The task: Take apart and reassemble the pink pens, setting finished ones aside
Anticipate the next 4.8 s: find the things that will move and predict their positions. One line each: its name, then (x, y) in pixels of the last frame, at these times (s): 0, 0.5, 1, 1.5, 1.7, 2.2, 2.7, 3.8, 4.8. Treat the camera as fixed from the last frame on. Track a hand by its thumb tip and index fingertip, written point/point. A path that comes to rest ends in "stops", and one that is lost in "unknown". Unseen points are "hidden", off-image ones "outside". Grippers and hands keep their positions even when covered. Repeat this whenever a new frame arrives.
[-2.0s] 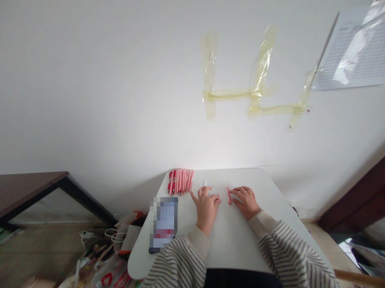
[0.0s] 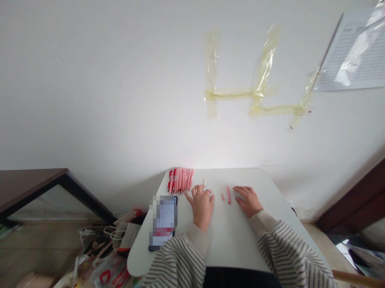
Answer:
white pen refill: (205, 183) (204, 186) (211, 186) (223, 192) (227, 195) (228, 194) (230, 191) (229, 191) (226, 195)
pink lower pen barrel: hidden (203, 193) (206, 193) (215, 196) (219, 197) (218, 196) (213, 194) (207, 195) hidden
left hand: (212, 197)/(212, 195) (204, 195)/(202, 194) (205, 194)/(205, 193) (216, 196)/(217, 195) (220, 198)/(220, 197) (218, 197)/(219, 196) (213, 195)/(214, 195) (206, 195)/(205, 196) (220, 200)/(220, 196)
right hand: (237, 197)/(232, 189) (238, 196)/(232, 190) (238, 196)/(232, 191) (237, 193)/(233, 188) (236, 194)/(233, 188) (238, 192)/(235, 192) (241, 189)/(239, 190) (240, 190)/(238, 191) (237, 192)/(235, 193)

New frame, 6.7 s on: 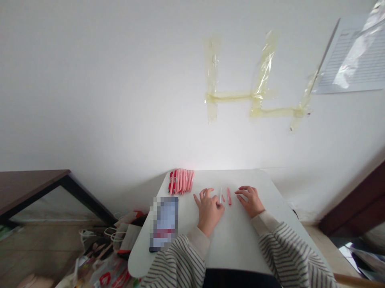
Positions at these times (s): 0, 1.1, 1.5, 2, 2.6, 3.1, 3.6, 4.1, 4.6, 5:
pink lower pen barrel: hidden hidden hidden hidden (208, 195) (213, 195) (221, 197) (222, 200) (223, 198) (224, 197)
left hand: (220, 206)/(219, 207) (219, 204)/(218, 207) (219, 202)/(217, 204) (207, 199)/(206, 195) (206, 197)/(207, 196) (212, 198)/(214, 196) (219, 200)/(221, 199) (223, 201)/(225, 199) (219, 199)/(220, 197) (220, 199)/(221, 196)
right hand: (238, 195)/(235, 194) (238, 194)/(235, 194) (238, 194)/(235, 194) (239, 194)/(236, 193) (239, 194)/(236, 193) (236, 195)/(233, 194) (229, 198)/(227, 196) (228, 199)/(226, 198) (231, 196)/(229, 196) (232, 195)/(230, 195)

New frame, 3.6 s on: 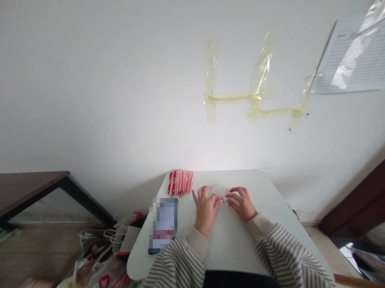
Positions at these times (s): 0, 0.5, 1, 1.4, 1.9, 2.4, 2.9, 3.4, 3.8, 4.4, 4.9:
pink lower pen barrel: (219, 198) (220, 201) (222, 199) (222, 198) (222, 197) (222, 198) (222, 198) (219, 195) (210, 193) (205, 195) (205, 195)
left hand: (218, 201)/(219, 200) (221, 202)/(223, 200) (217, 200)/(218, 198) (218, 200)/(219, 197) (220, 199)/(221, 197) (219, 198)/(221, 197) (219, 198)/(221, 196) (215, 196)/(216, 195) (207, 195)/(208, 195) (204, 199)/(202, 198) (204, 200)/(201, 197)

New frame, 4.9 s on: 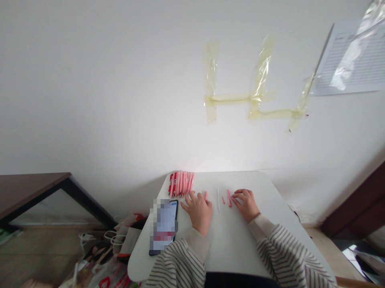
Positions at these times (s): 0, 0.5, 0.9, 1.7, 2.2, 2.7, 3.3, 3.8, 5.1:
small metal pen spring: hidden hidden hidden (225, 202) (224, 201) (211, 198) stops
left hand: (205, 202)/(202, 198) (205, 201)/(202, 199) (211, 201)/(211, 197) (223, 204)/(224, 201) (222, 203)/(223, 202) (209, 199)/(211, 199) (210, 201)/(212, 202) (210, 202)/(211, 202) (208, 207)/(203, 198)

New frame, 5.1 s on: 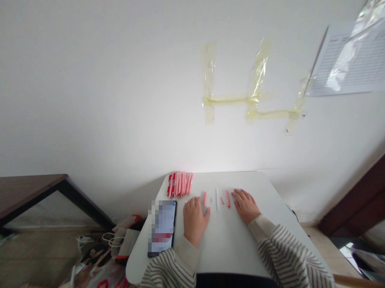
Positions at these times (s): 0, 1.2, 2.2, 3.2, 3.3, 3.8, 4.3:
left hand: (206, 208)/(201, 199) (211, 202)/(211, 200) (206, 198)/(207, 197) stops
right hand: (236, 201)/(231, 194) (234, 194)/(229, 188) (224, 192)/(220, 192) (218, 201)/(215, 204) (219, 201)/(215, 204) (218, 201)/(216, 204) (223, 193)/(220, 194)

